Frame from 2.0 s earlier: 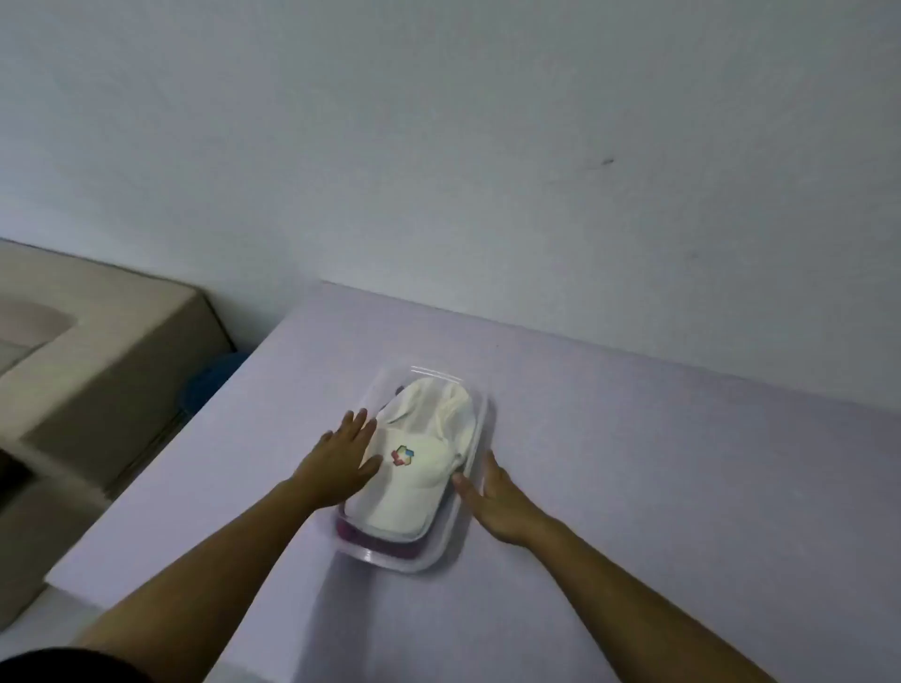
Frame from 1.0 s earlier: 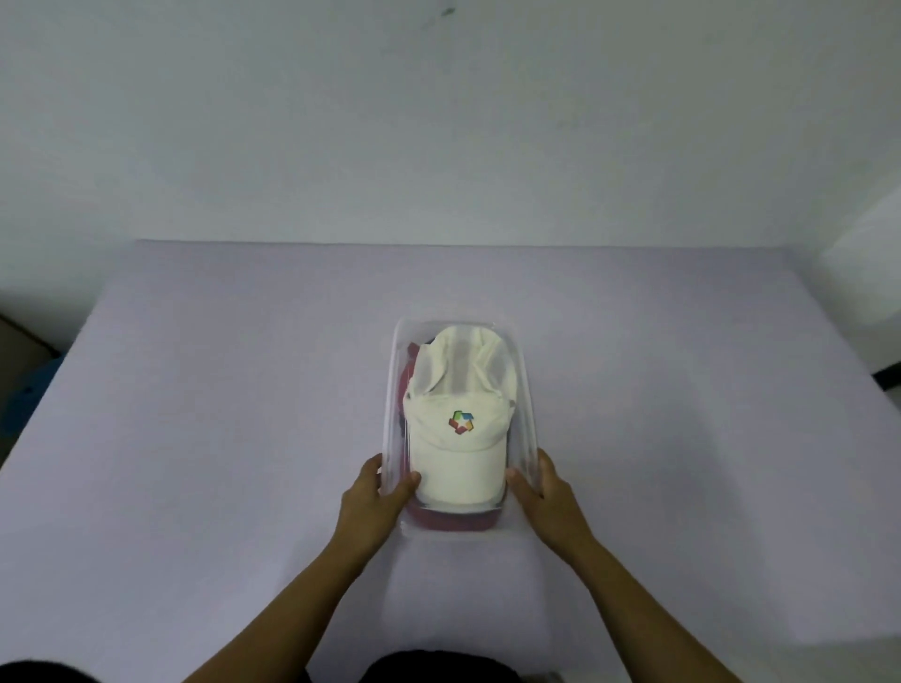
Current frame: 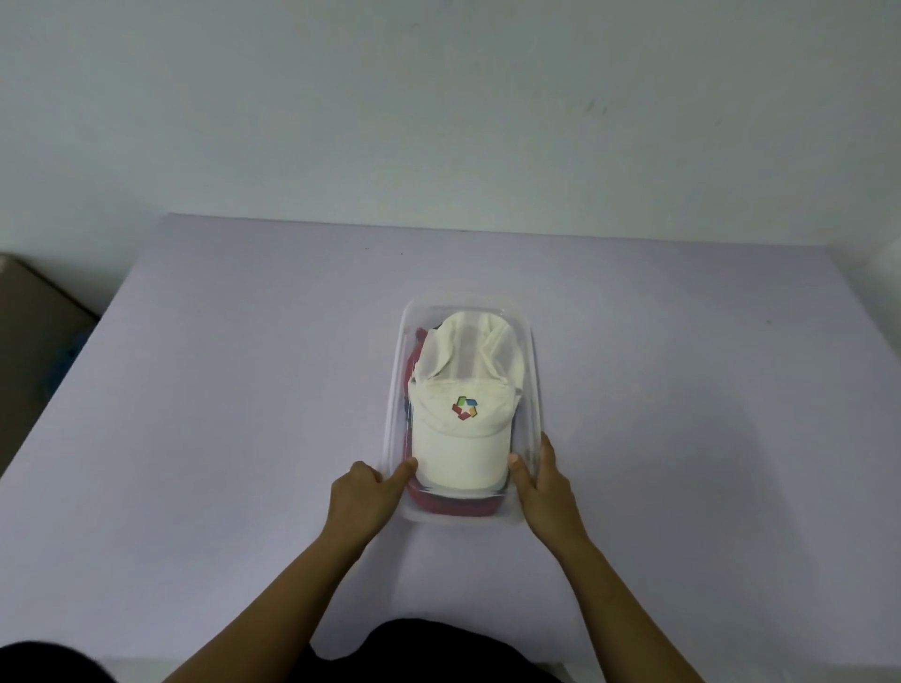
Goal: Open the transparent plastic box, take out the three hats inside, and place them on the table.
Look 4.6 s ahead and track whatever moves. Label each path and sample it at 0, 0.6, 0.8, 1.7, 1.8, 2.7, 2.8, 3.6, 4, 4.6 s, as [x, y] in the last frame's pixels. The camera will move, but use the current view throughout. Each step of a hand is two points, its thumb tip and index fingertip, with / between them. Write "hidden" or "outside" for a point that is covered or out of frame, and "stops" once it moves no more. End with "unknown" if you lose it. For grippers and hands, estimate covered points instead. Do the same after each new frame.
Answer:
transparent plastic lid: [463, 408] [462, 406] [458, 394] [327, 403] stops
white cap with colorful logo: [465, 403] [465, 403] [465, 403] [465, 403] [462, 400] [477, 369] [500, 342] [579, 314] stops
red cap with black patch: [458, 503] [458, 503] [458, 503] [458, 503] [458, 503] [458, 503] [458, 503] [458, 503] [458, 503] [461, 389]
left hand: [409, 456]/[385, 490] [413, 456]/[384, 471] [402, 450]/[373, 466] [268, 442]/[242, 432] [277, 444]/[250, 440] [401, 402]/[386, 380] [396, 407]/[383, 381] [397, 410]/[380, 381] [406, 406]/[383, 381] [395, 410]/[382, 381]
right hand: [512, 453]/[539, 428] [518, 453]/[538, 428] [527, 450]/[543, 421] [471, 499]/[460, 414] [470, 503]/[457, 411] [516, 434]/[508, 377] [538, 414]/[540, 358] [612, 378]/[592, 329] [497, 441]/[469, 400] [477, 461]/[456, 390]

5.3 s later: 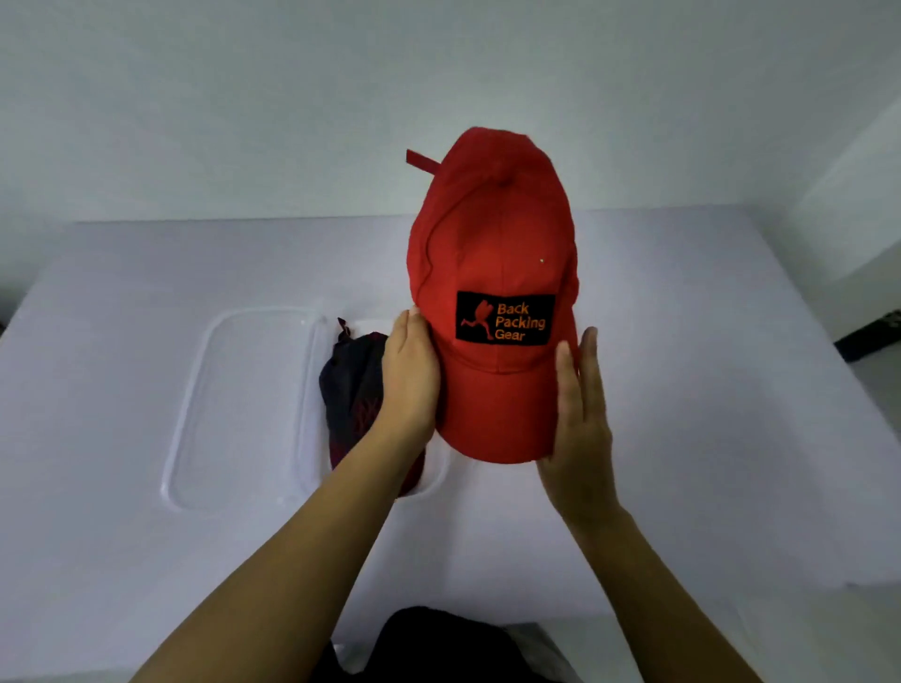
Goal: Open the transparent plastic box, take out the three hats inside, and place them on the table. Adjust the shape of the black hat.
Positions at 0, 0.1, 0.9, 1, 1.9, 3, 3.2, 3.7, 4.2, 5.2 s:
red cap with black patch: [496, 296] [560, 334] [647, 399] [656, 396] stops
black cap with maroon brim: [360, 404] [360, 404] [360, 404] [360, 404] [365, 412] [354, 355] [419, 328] [582, 445] [598, 455] [568, 432]
left hand: [427, 319]/[456, 331] [488, 340]/[519, 352] [655, 428]/[630, 389] [665, 423]/[640, 387] [327, 386]/[313, 371] [323, 371]/[342, 370] [369, 340]/[404, 334] [514, 460]/[539, 458] [522, 412]/[534, 417] [530, 513]/[497, 448]
right hand: [529, 403]/[581, 341] [598, 419]/[645, 365] [717, 486]/[709, 421] [728, 485]/[717, 415] [399, 443]/[372, 380] [415, 439]/[387, 356] [455, 420]/[484, 328] [600, 431]/[578, 413] [609, 403]/[582, 407] [587, 528]/[587, 454]

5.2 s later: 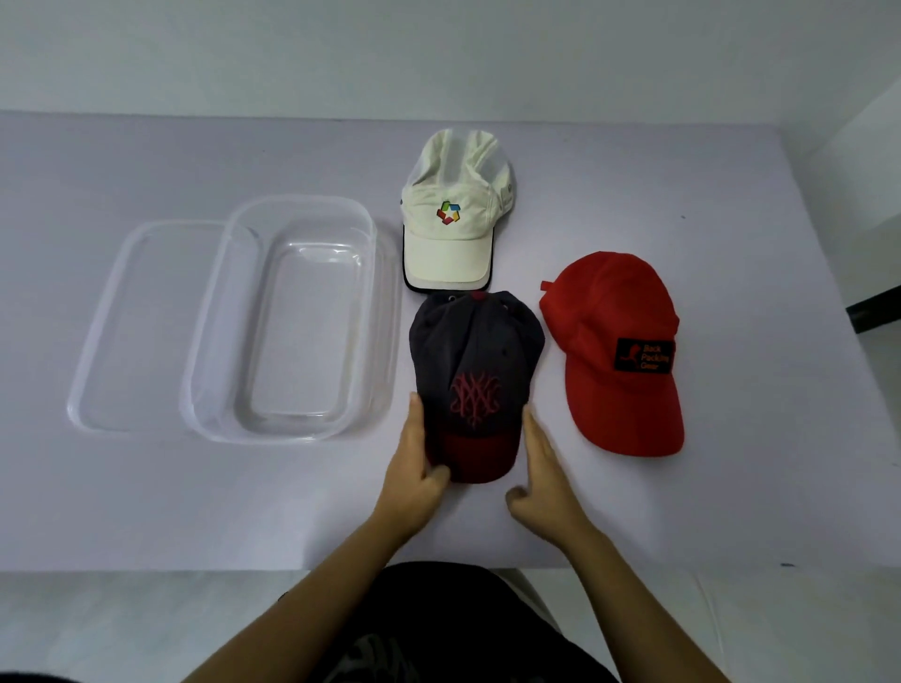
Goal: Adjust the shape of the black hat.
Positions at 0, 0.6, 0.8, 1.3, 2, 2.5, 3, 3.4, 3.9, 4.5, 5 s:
black cap with maroon brim: [476, 383] [479, 375] [471, 370] [471, 360] [482, 363] [472, 348] [459, 358] [474, 366] [450, 380] [461, 400] [467, 391]
left hand: [444, 463]/[418, 393] [448, 452]/[479, 401] [455, 448]/[461, 381] [445, 436]/[432, 363] [457, 419]/[433, 357] [455, 406]/[463, 350] [443, 417]/[453, 378] [371, 293]/[370, 270] [440, 275]/[456, 313] [431, 313]/[454, 333] [426, 308]/[430, 334]
right hand: [508, 482]/[521, 406] [501, 437]/[537, 378] [505, 430]/[527, 371] [501, 422]/[526, 354] [487, 426]/[529, 349] [514, 420]/[519, 330] [486, 413]/[512, 343] [503, 425]/[504, 369] [528, 469]/[495, 394] [492, 339]/[482, 347] [496, 310]/[485, 330]

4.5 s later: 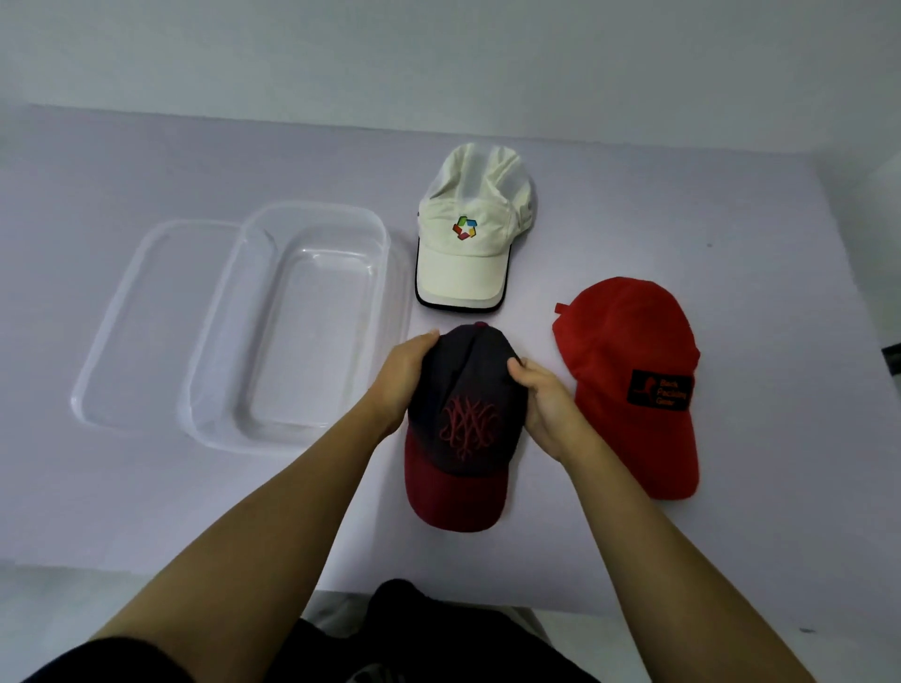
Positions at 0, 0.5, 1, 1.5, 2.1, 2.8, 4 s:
left hand: [439, 331]/[462, 354] [435, 325]/[437, 352] [445, 332]/[442, 357] [440, 335]/[449, 348] [436, 345]/[426, 354] [418, 323]/[427, 352] [427, 475]/[415, 409]
right hand: [501, 363]/[490, 370] [507, 332]/[496, 351] [512, 338]/[502, 356] [512, 340]/[508, 346] [507, 352]/[503, 358] [515, 344]/[523, 358] [495, 507]/[508, 420]

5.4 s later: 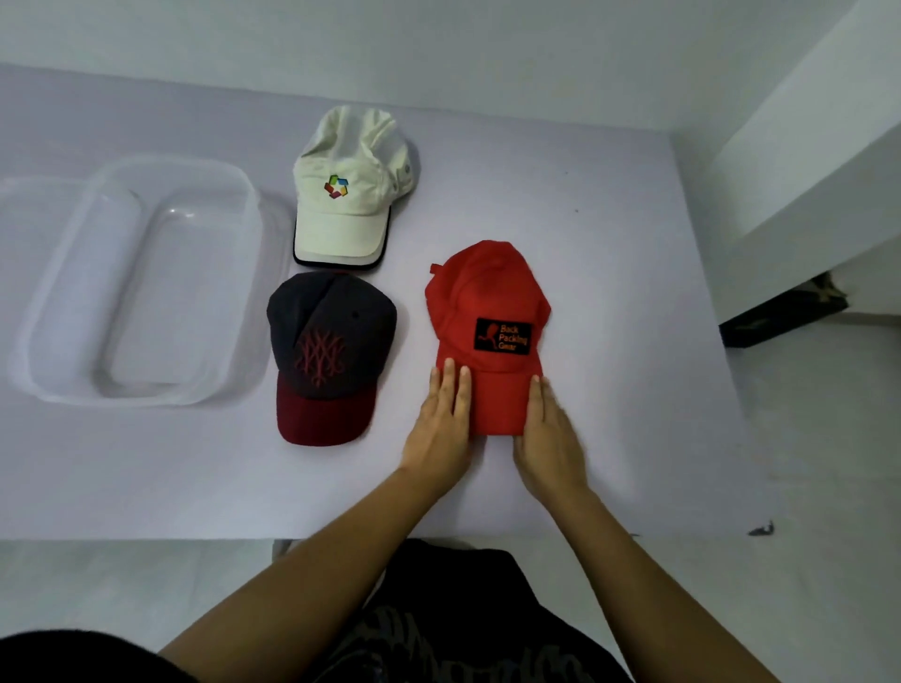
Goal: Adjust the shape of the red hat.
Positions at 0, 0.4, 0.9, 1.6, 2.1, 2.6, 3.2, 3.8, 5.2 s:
red cap with black patch: [490, 337] [484, 341] [475, 334] [474, 326] [477, 367] [451, 382] [483, 398] [486, 391] [490, 365]
left hand: [459, 425]/[458, 365] [438, 427]/[460, 366] [471, 423]/[430, 323] [447, 393]/[423, 313] [393, 383]/[393, 287] [444, 272]/[442, 295] [464, 275]/[450, 313] [439, 304]/[434, 310] [456, 301]/[456, 310]
right hand: [518, 419]/[540, 376] [520, 408]/[537, 354] [479, 404]/[515, 338] [474, 399]/[515, 329] [500, 438]/[506, 366] [530, 465]/[516, 383] [526, 311]/[507, 317] [536, 323]/[531, 352] [524, 289]/[515, 314]

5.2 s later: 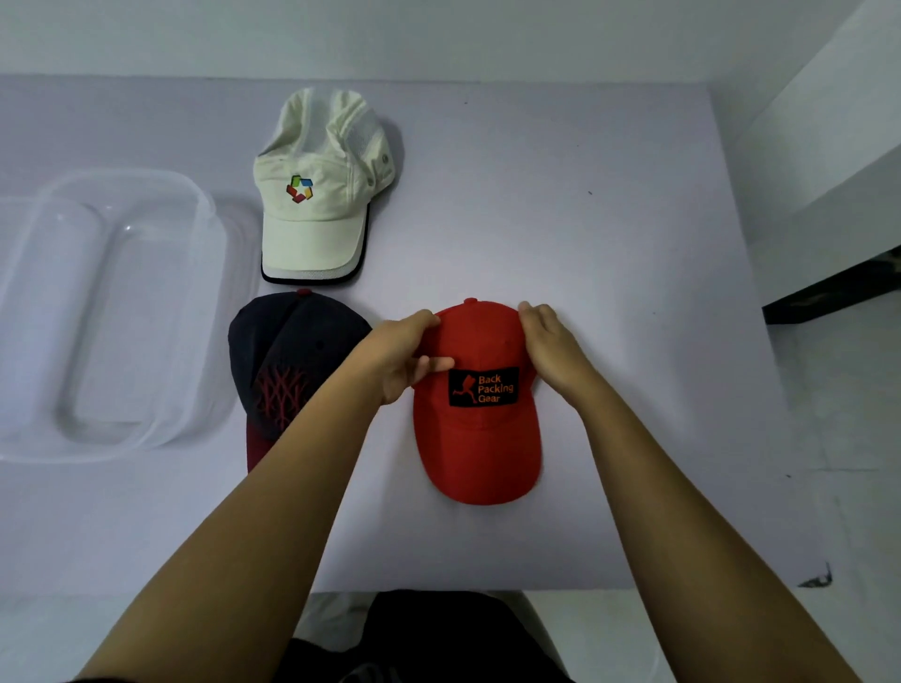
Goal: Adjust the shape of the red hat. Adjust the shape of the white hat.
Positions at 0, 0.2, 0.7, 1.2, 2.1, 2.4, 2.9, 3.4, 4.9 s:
white cap with colorful logo: [318, 186] [318, 186] [318, 186] [318, 186] [318, 186] [318, 186] [318, 186] [318, 186] [278, 95]
red cap with black patch: [477, 399] [473, 404] [470, 398] [469, 401] [474, 415] [474, 410] [473, 406] [469, 416] [469, 416]
left hand: [438, 321]/[440, 330] [451, 314]/[442, 327] [427, 305]/[423, 323] [418, 312]/[423, 330] [425, 329]/[409, 365] [425, 317]/[416, 356] [457, 313]/[442, 320] [365, 200]/[365, 204] [253, 188]/[242, 110]
right hand: [520, 301]/[512, 329] [503, 308]/[493, 335] [509, 301]/[525, 344] [525, 316]/[513, 346] [534, 344]/[517, 356] [543, 337]/[539, 343] [502, 311]/[506, 318] [490, 189]/[485, 193] [294, 170]/[300, 93]

